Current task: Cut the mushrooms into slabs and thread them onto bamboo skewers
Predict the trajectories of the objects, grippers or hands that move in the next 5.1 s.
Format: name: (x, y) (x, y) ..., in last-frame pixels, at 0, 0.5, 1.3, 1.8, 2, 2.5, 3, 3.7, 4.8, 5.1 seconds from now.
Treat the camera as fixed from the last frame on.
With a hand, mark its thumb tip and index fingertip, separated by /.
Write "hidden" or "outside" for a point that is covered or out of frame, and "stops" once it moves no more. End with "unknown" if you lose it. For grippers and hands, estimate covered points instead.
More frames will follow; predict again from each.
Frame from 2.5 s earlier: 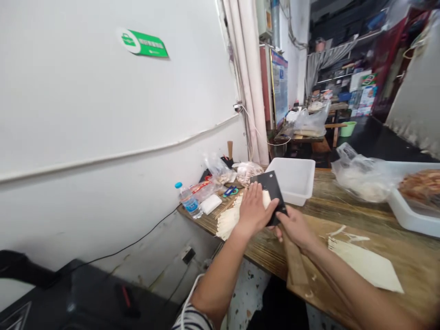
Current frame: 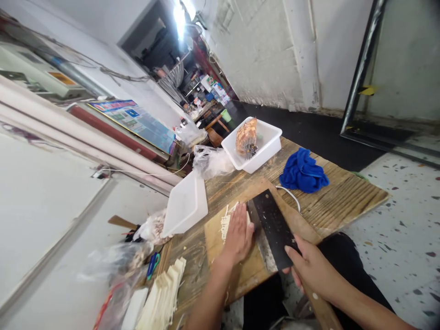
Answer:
cleaver with wooden handle: (282, 244) (280, 246) (273, 240) (269, 239) (265, 233) (260, 239) (237, 239) (264, 237) stops
fan-shaped enoki mushroom slab: (237, 221) (237, 221) (237, 221) (237, 221) (237, 221) (237, 221) (220, 225) (239, 223) (216, 215) (195, 224)
left hand: (250, 224)/(246, 205) (251, 225)/(245, 206) (251, 222)/(245, 205) (250, 220)/(242, 206) (249, 219)/(242, 205) (247, 220)/(240, 206) (228, 219)/(222, 202) (250, 234)/(250, 209) (214, 211)/(217, 208) (187, 216)/(191, 213)
right hand: (282, 246)/(286, 249) (282, 247)/(286, 253) (272, 240)/(275, 243) (271, 237)/(270, 239) (267, 235)/(266, 237) (256, 236)/(255, 239) (242, 248)/(237, 245) (264, 241)/(264, 237) (266, 239)/(266, 238) (267, 237)/(268, 238)

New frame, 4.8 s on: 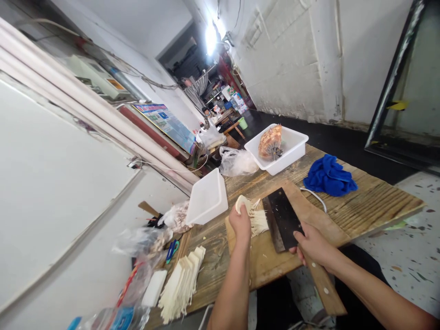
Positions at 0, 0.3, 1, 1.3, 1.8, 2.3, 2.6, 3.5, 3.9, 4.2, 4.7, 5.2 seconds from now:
cleaver with wooden handle: (289, 231) (289, 231) (307, 224) (314, 234) (312, 240) (312, 242) (312, 242) (312, 243) (310, 244) stops
fan-shaped enoki mushroom slab: (243, 206) (224, 212) (223, 225) (229, 226) stops
left hand: (242, 203)/(243, 201) (216, 205)/(219, 202) (228, 226)/(230, 214) (241, 229)/(234, 216) (285, 224)/(274, 207) stops
right hand: (291, 233)/(292, 232) (293, 231)/(293, 232) (309, 226)/(316, 237) (315, 237)/(320, 236) (315, 245)/(317, 246) (316, 246)/(318, 248) (314, 246)/(316, 248) (316, 247)/(317, 250) (315, 247)/(317, 251) (315, 247)/(316, 252) (316, 249)/(317, 252) (314, 251)/(315, 252)

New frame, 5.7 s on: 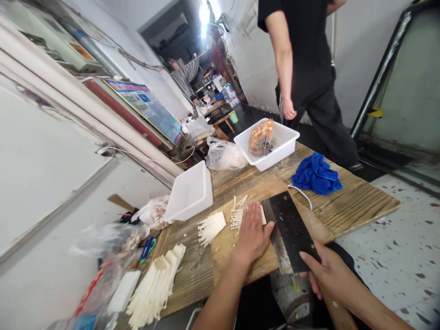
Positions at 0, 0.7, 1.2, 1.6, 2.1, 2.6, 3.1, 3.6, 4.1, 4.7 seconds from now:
cleaver with wooden handle: (293, 246) (292, 245) (286, 234) (284, 243) (279, 237) (278, 239) (284, 233) (302, 203) (276, 195) hidden
fan-shaped enoki mushroom slab: (248, 216) (248, 216) (248, 216) (248, 216) (247, 215) (230, 208) (210, 201) (201, 214) (213, 224) (210, 227)
left hand: (271, 223)/(260, 204) (271, 222)/(259, 204) (270, 222)/(260, 204) (269, 221)/(259, 204) (261, 220)/(260, 204) unknown
right hand: (297, 252)/(301, 253) (295, 250)/(296, 251) (284, 239)/(288, 239) (280, 248)/(286, 248) (276, 239)/(279, 238) (276, 240)/(282, 242) (284, 235)/(289, 236) (312, 216)/(312, 213) (294, 203)/(289, 204) unknown

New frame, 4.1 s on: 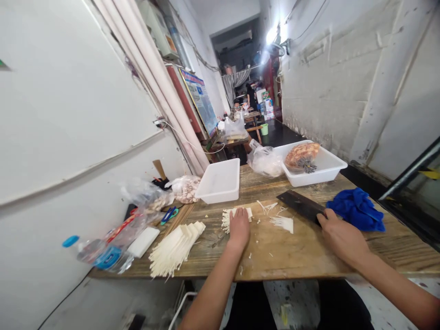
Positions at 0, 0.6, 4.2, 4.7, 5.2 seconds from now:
thin bamboo skewer: hidden hidden hidden (247, 273) (304, 277)
left hand: (243, 218)/(247, 211) (210, 222)/(207, 210) (164, 232)/(160, 230) (223, 261)/(229, 264) (255, 234)/(249, 212)

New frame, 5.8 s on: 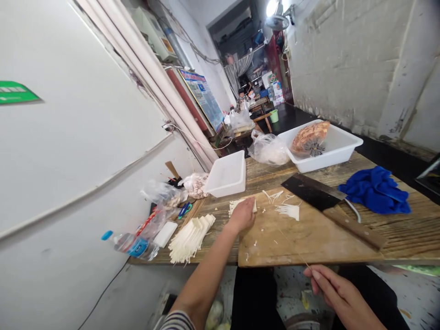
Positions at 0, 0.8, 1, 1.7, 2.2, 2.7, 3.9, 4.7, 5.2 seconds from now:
fan-shaped enoki mushroom slab: (243, 206) (210, 193) (218, 214) (224, 263) (226, 261) (229, 262) (229, 260) (240, 271) (248, 272)
thin bamboo skewer: (307, 266) (285, 238) (278, 229) (275, 243) (279, 240) (285, 240) (283, 242) (284, 259) (280, 268)
left hand: (252, 214)/(256, 198) (207, 187)/(214, 180) (208, 199)/(219, 194) (222, 246)/(234, 239) (224, 242)/(236, 237) (231, 247)/(241, 239) (238, 250)/(245, 243) (251, 267)/(261, 257) (254, 268)/(265, 261)

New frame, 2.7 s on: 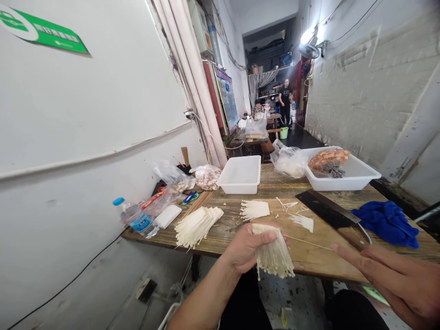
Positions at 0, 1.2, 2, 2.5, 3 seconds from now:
fan-shaped enoki mushroom slab: (272, 249) (275, 247) (286, 258) (293, 261) (293, 261)
thin bamboo skewer: (313, 244) (314, 245) (318, 259) (325, 263) (324, 263)
left hand: (277, 235)/(279, 232) (287, 239)/(286, 236) (299, 256)/(301, 252) (301, 258)/(303, 256) (306, 262)/(307, 261)
right hand: (370, 283)/(339, 250) (372, 272)/(337, 252) (360, 277)/(329, 262) (372, 285)/(346, 262) (365, 280)/(335, 266)

